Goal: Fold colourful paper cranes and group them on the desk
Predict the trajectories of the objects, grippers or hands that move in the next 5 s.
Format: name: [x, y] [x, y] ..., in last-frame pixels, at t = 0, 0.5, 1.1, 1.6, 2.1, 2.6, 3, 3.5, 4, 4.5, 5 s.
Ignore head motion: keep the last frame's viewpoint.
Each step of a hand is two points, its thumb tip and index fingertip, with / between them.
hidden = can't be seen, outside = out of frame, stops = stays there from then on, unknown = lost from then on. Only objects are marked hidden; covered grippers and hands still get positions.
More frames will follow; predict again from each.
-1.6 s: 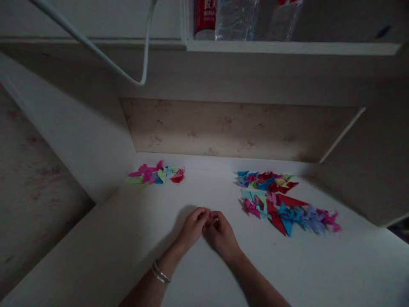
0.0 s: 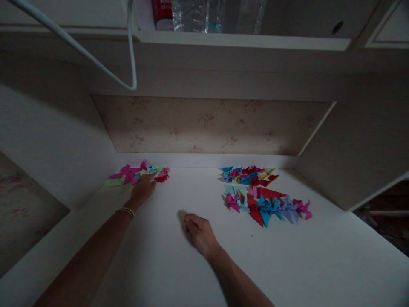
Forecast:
red paper crane: [162, 178] [160, 179] [185, 203] [187, 212] stops
left hand: [154, 181]/[155, 174] [153, 184]/[155, 183] [177, 205]/[177, 202] [180, 210]/[181, 205] [185, 213]/[188, 217] [181, 208]/[184, 212] stops
right hand: [188, 220]/[185, 230] [188, 219]/[184, 228] [200, 206]/[199, 201] [193, 208]/[189, 211] stops

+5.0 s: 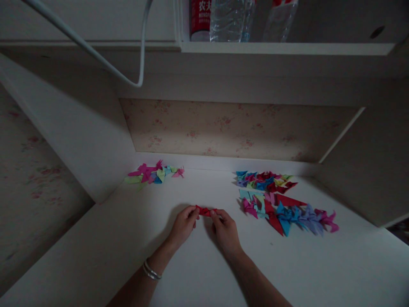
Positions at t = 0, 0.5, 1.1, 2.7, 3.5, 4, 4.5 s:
red paper crane: [205, 211] [206, 212] [206, 212] [304, 192] [293, 192] stops
left hand: [200, 208]/[202, 213] [201, 209]/[202, 214] [200, 209]/[202, 211] [300, 185]/[299, 186] [293, 188]/[290, 191] [215, 206]/[214, 212] [209, 216]/[210, 217]

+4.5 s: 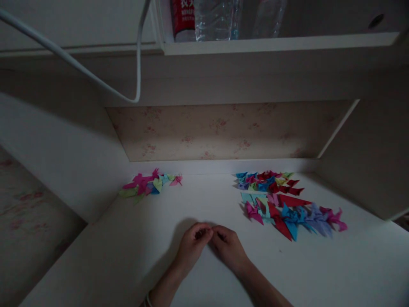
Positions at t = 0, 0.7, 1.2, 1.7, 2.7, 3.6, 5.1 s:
light pink paper crane: [176, 180] [176, 180] [176, 180] [179, 179] [205, 226] [206, 222] [216, 224]
left hand: [212, 229]/[213, 229] [210, 229]/[211, 225] [196, 219]/[198, 217] [195, 219]/[197, 218] [202, 229]/[205, 224] [203, 228]/[203, 223] [212, 232]/[213, 236]
right hand: [211, 230]/[205, 236] [209, 230]/[206, 232] [179, 190]/[177, 187] [178, 185]/[176, 179] [218, 242]/[205, 227] [217, 227]/[213, 221] [220, 226]/[218, 227]

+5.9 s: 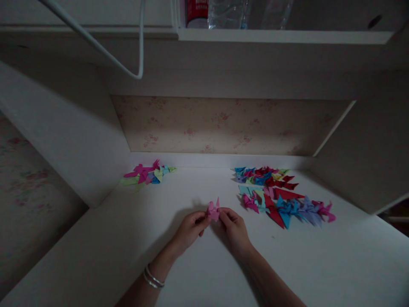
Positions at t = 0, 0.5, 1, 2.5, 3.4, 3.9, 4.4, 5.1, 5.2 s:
light pink paper crane: [213, 211] [213, 212] [214, 211] [211, 218] [252, 221] [258, 224] stops
left hand: [212, 217]/[212, 224] [212, 218]/[213, 222] [210, 218]/[212, 222] [210, 215]/[211, 217] [250, 217]/[251, 218] [256, 220]/[256, 222] [255, 219]/[254, 221] [206, 205]/[205, 214] [201, 211]/[200, 222]
right hand: [219, 210]/[216, 213] [219, 210]/[216, 213] [220, 211]/[217, 214] [216, 213]/[213, 216] [208, 251]/[206, 254] [209, 250]/[203, 247] [209, 249]/[202, 246] [208, 235]/[203, 239] [209, 228]/[202, 234]

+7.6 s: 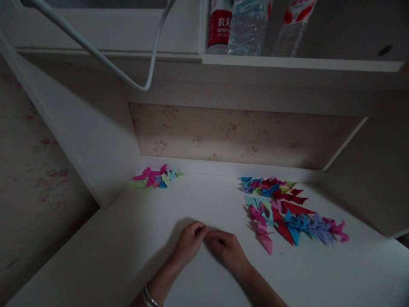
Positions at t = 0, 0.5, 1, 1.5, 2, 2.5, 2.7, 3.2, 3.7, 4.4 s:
light green paper crane: [179, 174] [179, 174] [178, 174] [192, 190] [206, 212] [207, 224] [209, 224] [211, 223] [210, 222] [209, 220]
left hand: [207, 228]/[209, 234] [203, 231]/[208, 231] [203, 231]/[208, 233] [201, 221]/[202, 219] [197, 214]/[198, 214] [205, 222]/[204, 222] [206, 223]/[205, 227] [206, 224]/[205, 229] [205, 222]/[204, 229] [203, 220]/[203, 225]
right hand: [210, 239]/[204, 243] [185, 184]/[185, 183] [175, 176]/[176, 173] [197, 192]/[196, 192] [214, 219]/[212, 214] [215, 226]/[213, 222] [218, 223]/[218, 219] [221, 220]/[222, 217] [220, 221]/[221, 217] [215, 224]/[213, 224]

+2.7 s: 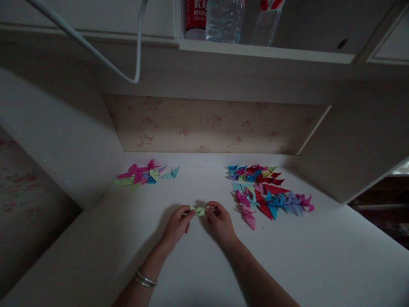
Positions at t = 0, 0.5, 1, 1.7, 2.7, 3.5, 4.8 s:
right hand: [207, 208]/[207, 205] [210, 206]/[211, 203] [209, 206]/[211, 203] [204, 210]/[203, 210] [206, 208]/[204, 212] stops

